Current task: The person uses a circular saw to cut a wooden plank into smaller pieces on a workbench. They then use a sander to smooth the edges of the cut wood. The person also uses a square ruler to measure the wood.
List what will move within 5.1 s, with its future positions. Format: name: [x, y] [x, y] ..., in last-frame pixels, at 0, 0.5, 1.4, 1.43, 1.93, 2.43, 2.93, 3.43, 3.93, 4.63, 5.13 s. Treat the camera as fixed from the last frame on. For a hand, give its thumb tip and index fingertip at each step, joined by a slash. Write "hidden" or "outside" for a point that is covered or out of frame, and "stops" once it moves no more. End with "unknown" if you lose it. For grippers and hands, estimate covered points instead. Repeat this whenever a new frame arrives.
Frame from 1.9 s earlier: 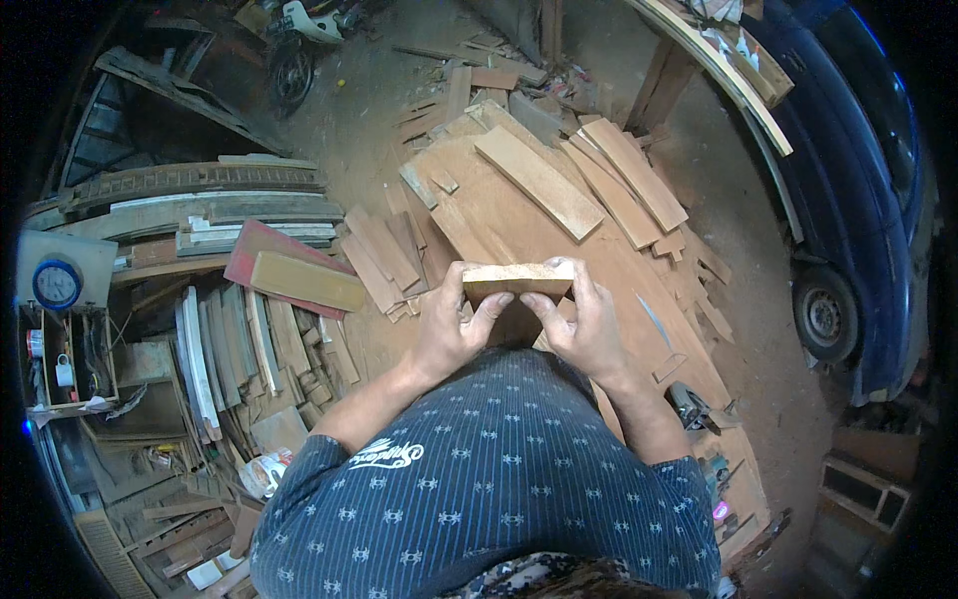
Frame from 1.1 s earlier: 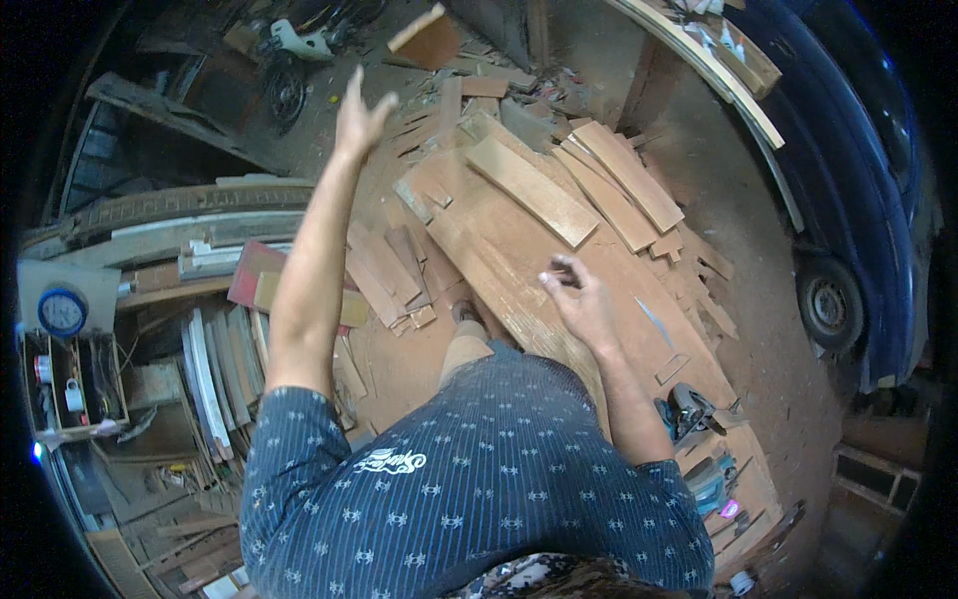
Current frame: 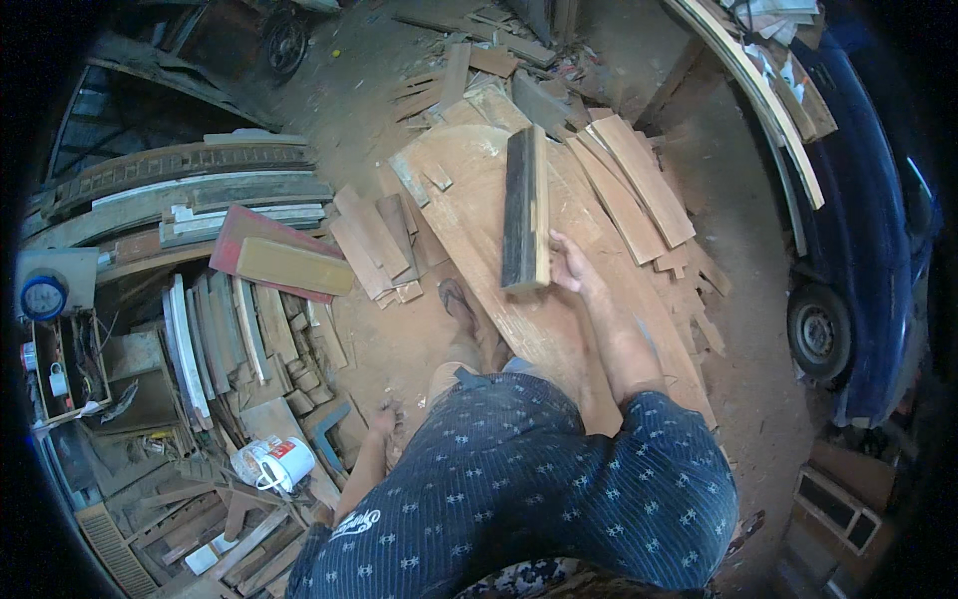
pale wooden plank with one dark face: [527, 207] [510, 224] [465, 233] [465, 235] [480, 236] stops
blue circular saw: [666, 433] [666, 433] [666, 433] [666, 433] [666, 433] [661, 474] [524, 370] [535, 383] [539, 357] [527, 337] [519, 333]
left hand: [396, 397]/[397, 402] [407, 371]/[403, 370] [382, 389]/[379, 385] [383, 394]/[381, 390] [382, 350]/[385, 354] [451, 332]/[452, 325] [478, 308]/[474, 320] [500, 331]/[506, 335] [521, 323]/[517, 324] [504, 308]/[498, 314] [495, 299]/[491, 304]
right hand: [542, 233]/[525, 241] [527, 279]/[537, 262] [504, 290]/[511, 269] [505, 291]/[513, 270] [623, 429]/[632, 426] [637, 473]/[656, 462] [518, 426]/[539, 398] [534, 424]/[548, 395] [523, 390]/[541, 378] [519, 369]/[534, 365] [508, 363]/[521, 360]

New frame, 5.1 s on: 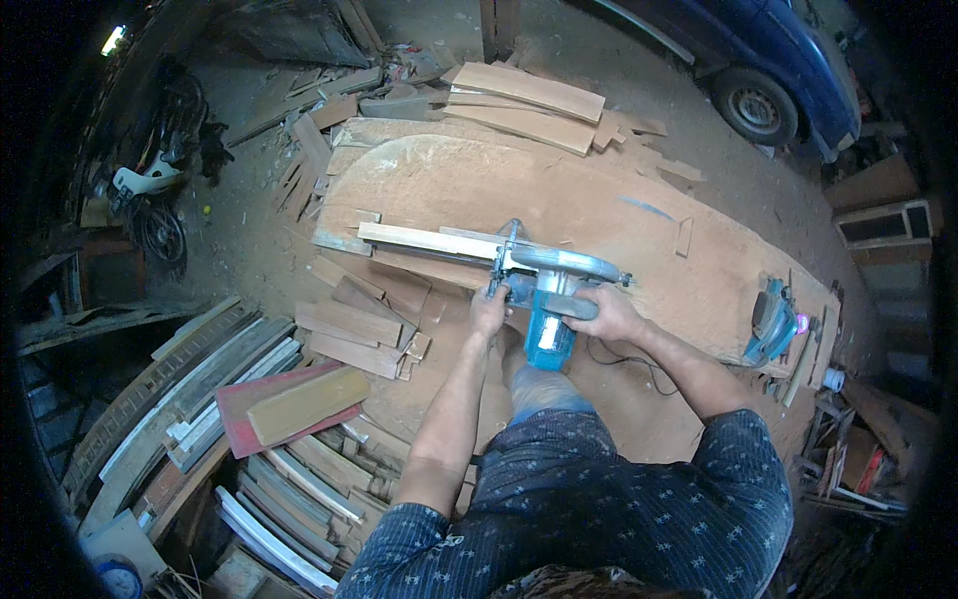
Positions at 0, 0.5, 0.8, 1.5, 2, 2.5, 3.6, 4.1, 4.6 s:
blue circular saw: [552, 292] [551, 290] [547, 292] [538, 291] [535, 296] [541, 290] [518, 284] [492, 276] [536, 291]
left hand: [506, 283]/[504, 291] [501, 282]/[500, 291] [500, 282]/[498, 291] [485, 280]/[486, 288] [483, 283]/[482, 291] [489, 279]/[485, 287] [461, 271]/[460, 278] [435, 267]/[436, 273] [467, 275]/[462, 282]
right hand: [569, 323]/[576, 311] [567, 323]/[569, 308] [564, 323]/[564, 307] [552, 322]/[552, 304] [549, 328]/[551, 311] [561, 322]/[564, 308] [536, 323]/[541, 301] [509, 319]/[516, 299] [571, 350]/[567, 316]

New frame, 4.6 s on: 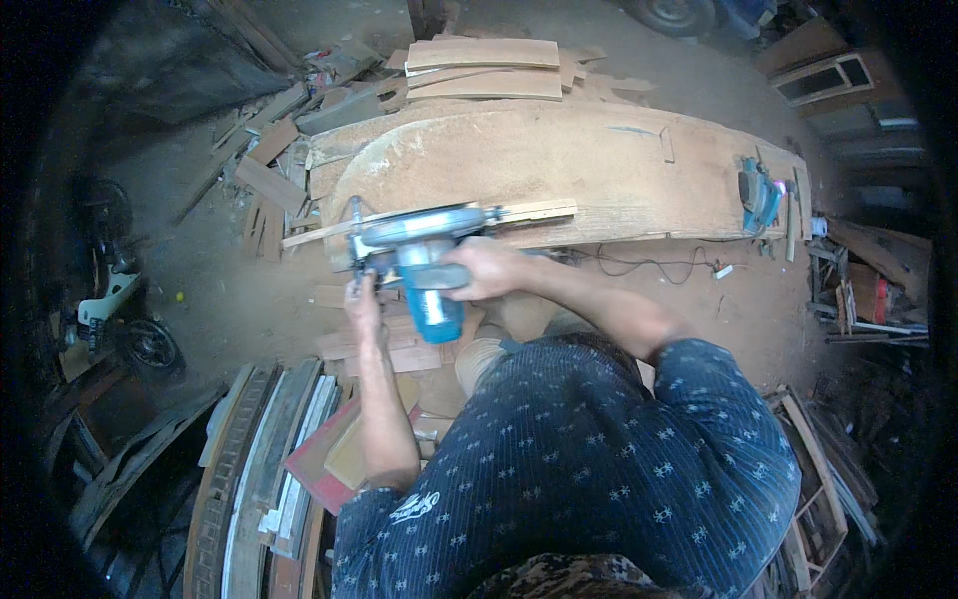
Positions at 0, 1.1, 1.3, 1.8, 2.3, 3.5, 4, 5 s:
pale wooden plank with one dark face: [521, 214] [508, 166] [537, 176] [495, 198] [500, 189] [381, 224] stops
blue circular saw: [427, 259] [703, 290] [699, 294] [657, 306] [630, 298] [585, 244] [518, 229] [473, 234]
left hand: [369, 271]/[372, 277] [503, 196]/[478, 144] [473, 217]/[450, 168] [434, 248]/[419, 215] [424, 223]/[412, 204] [485, 263]/[482, 257] [484, 231]/[481, 238] [443, 244]/[440, 251]
right hand: [453, 300]/[446, 271] [693, 334]/[699, 312] [690, 329]/[696, 314] [655, 339]/[666, 323] [627, 344]/[640, 326] [599, 307]/[607, 274] [538, 258]/[539, 236] [493, 254]/[493, 237]

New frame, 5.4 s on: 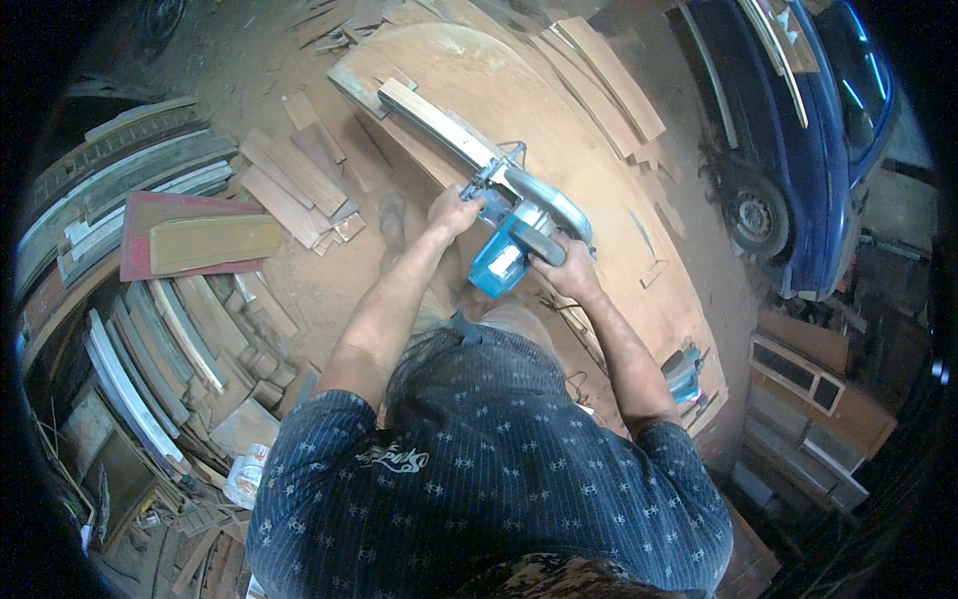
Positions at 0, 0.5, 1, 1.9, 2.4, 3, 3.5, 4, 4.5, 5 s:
pale wooden plank with one dark face: [436, 124] [436, 124] [436, 124] [436, 124] [436, 124] [438, 140] [440, 171] [280, 151] [253, 150] [269, 103]
blue circular saw: [524, 225] [460, 174] [402, 130] [361, 91] [357, 51] [727, 320] [682, 320] stops
thin pale wooden offcut: hidden hidden hidden hidden hidden hidden [445, 223] [293, 176] [278, 161] [264, 146]
left hand: [486, 202]/[469, 202] [454, 174]/[440, 176] [416, 149]/[404, 150] [354, 108]/[348, 116] [350, 104]/[363, 124] [484, 141]/[449, 159] [445, 178]/[455, 169] [252, 171]/[270, 164] [256, 184]/[255, 164] [220, 128]/[199, 109]
right hand: [535, 261]/[542, 247] [499, 230]/[508, 217] [450, 193]/[461, 177] [369, 139]/[383, 133] [429, 172]/[449, 150] [728, 301]/[731, 285] [639, 331]/[646, 335] [631, 318]/[641, 319] [581, 248]/[591, 234] [408, 179]/[409, 142]

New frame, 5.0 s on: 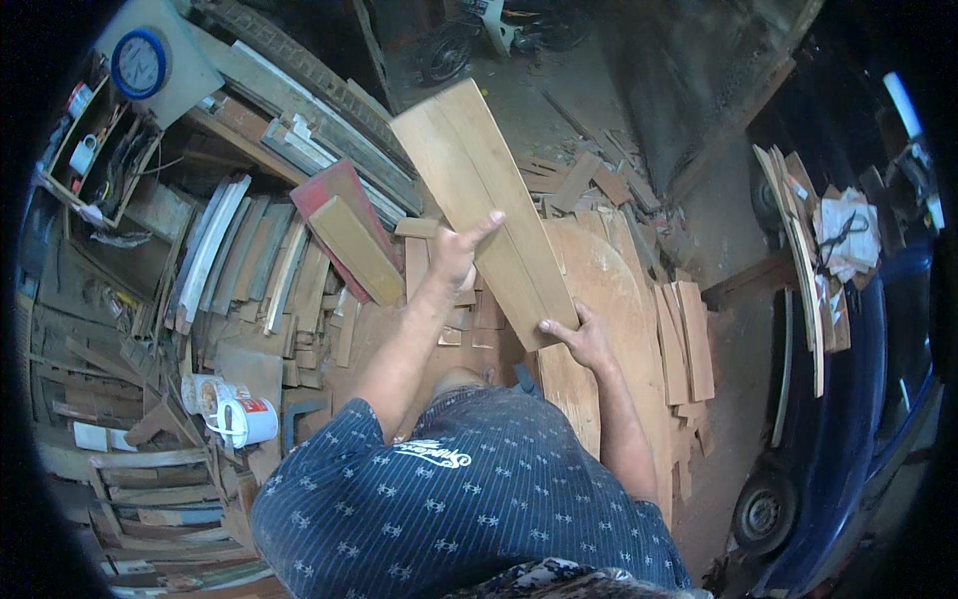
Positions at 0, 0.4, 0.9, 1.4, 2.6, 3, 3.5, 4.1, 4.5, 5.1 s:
pale wooden plank with one dark face: [488, 214] [539, 302] [575, 323] [608, 342] [623, 362] [624, 386] [619, 416] [619, 434] [630, 419] [649, 418]
metal square ruler with red handle: [652, 468] [652, 468] [652, 468] [652, 468] [652, 468] [652, 468] [652, 468] [652, 468] [646, 456] [675, 446]
left hand: [502, 218]/[489, 193] [547, 318]/[556, 279] [577, 341]/[599, 307] [620, 360]/[647, 336] [656, 402]/[680, 377] [652, 427]/[677, 404] [645, 458]/[664, 439] [631, 452]/[639, 428] [640, 439]/[648, 417] [647, 429]/[661, 408]
right hand: [542, 324]/[554, 305] [567, 296]/[571, 281] [586, 299]/[592, 284] [613, 328]/[622, 312] [626, 357]/[631, 341] [624, 381]/[630, 366] [624, 415]/[630, 403] [633, 491]/[647, 491] [638, 479]/[637, 488] [661, 468]/[664, 471]

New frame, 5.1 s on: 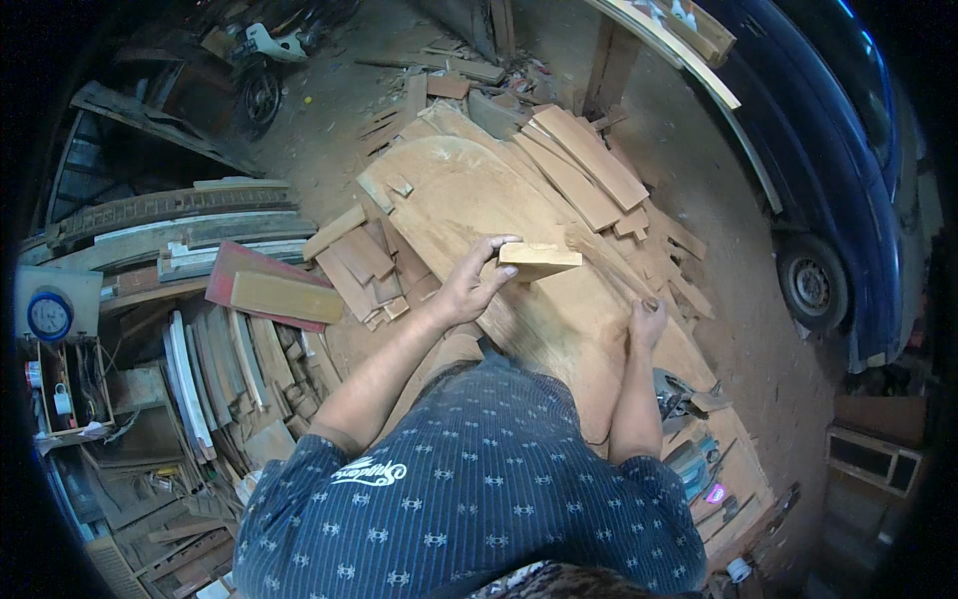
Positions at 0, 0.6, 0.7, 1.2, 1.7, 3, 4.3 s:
pale wooden plank with one dark face: [537, 261] [537, 258] [536, 257] [535, 257] [534, 258] [518, 264] [468, 291]
metal square ruler with red handle: [614, 270] [620, 233] [610, 239] [605, 243] [605, 243] [614, 281] [606, 308]
left hand: [512, 274]/[513, 242] [503, 258]/[500, 236] [502, 256]/[497, 235] [500, 253]/[496, 233] [498, 253]/[494, 237] [502, 280]/[501, 253] [457, 292]/[472, 300]
right hand: [637, 300]/[645, 301] [688, 280]/[683, 288] [685, 284]/[679, 294] [679, 279]/[674, 287] [677, 276]/[673, 280] [647, 296]/[648, 301] [579, 367]/[591, 363]

